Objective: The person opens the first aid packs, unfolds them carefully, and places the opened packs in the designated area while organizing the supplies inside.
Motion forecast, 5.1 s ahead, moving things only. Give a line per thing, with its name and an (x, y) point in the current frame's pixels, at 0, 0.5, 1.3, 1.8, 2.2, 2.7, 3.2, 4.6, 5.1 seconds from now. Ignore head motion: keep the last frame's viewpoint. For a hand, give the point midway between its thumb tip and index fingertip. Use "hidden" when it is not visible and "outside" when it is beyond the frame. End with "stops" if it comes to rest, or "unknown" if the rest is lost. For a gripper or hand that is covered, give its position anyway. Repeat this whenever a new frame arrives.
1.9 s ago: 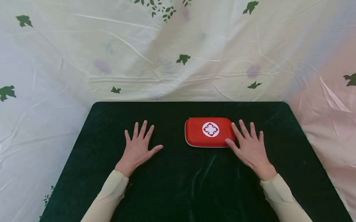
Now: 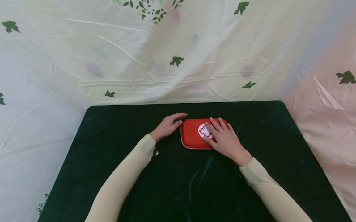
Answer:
left hand: (185, 118) (186, 119) (185, 120) (182, 121) (181, 122) (180, 123) (179, 124) (179, 131) (179, 132)

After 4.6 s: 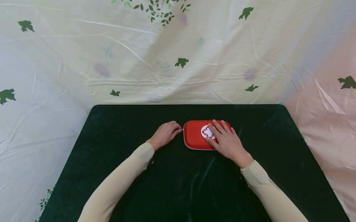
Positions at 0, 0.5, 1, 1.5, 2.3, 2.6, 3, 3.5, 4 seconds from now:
left hand: (182, 131) (182, 132) (182, 134) (182, 137) (182, 140) (183, 141) (183, 143) (182, 145) (183, 148)

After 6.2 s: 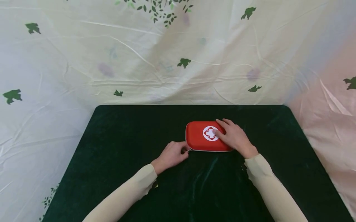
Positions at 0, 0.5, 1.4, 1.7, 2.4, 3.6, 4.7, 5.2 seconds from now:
red zippered first aid case: (210, 136) (208, 136) (202, 138) stops
left hand: (189, 152) (183, 144) (182, 126) (184, 125) (184, 124) (182, 124) (181, 129) (181, 131)
right hand: (217, 127) (219, 132) (215, 145) (214, 147) (206, 140) (199, 137) unknown

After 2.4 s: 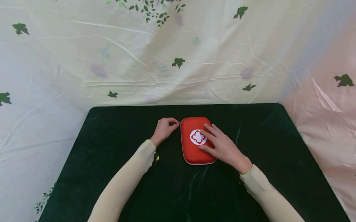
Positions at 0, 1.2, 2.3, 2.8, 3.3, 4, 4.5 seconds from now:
left hand: (179, 124) (177, 124) (177, 130) (177, 131) (176, 133) (177, 134) (177, 136)
right hand: (202, 140) (195, 137) unknown

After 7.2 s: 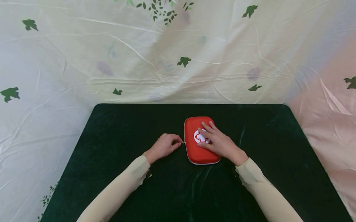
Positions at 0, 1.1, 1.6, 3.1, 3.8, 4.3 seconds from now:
left hand: (182, 144) (183, 148) (184, 151) (185, 159) (186, 162) (187, 164)

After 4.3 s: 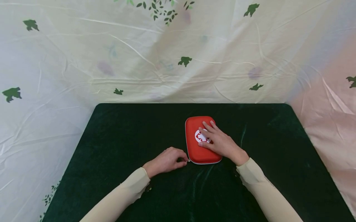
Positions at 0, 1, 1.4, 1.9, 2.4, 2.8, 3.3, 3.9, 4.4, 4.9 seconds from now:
left hand: (188, 163) (189, 160) (186, 158) (178, 145) (176, 132) (179, 126) (181, 123) (181, 124) (178, 125) (177, 126)
right hand: (200, 136) (202, 121) (207, 122) (217, 128) (221, 134) (224, 138) (225, 136) (206, 140) (205, 143) unknown

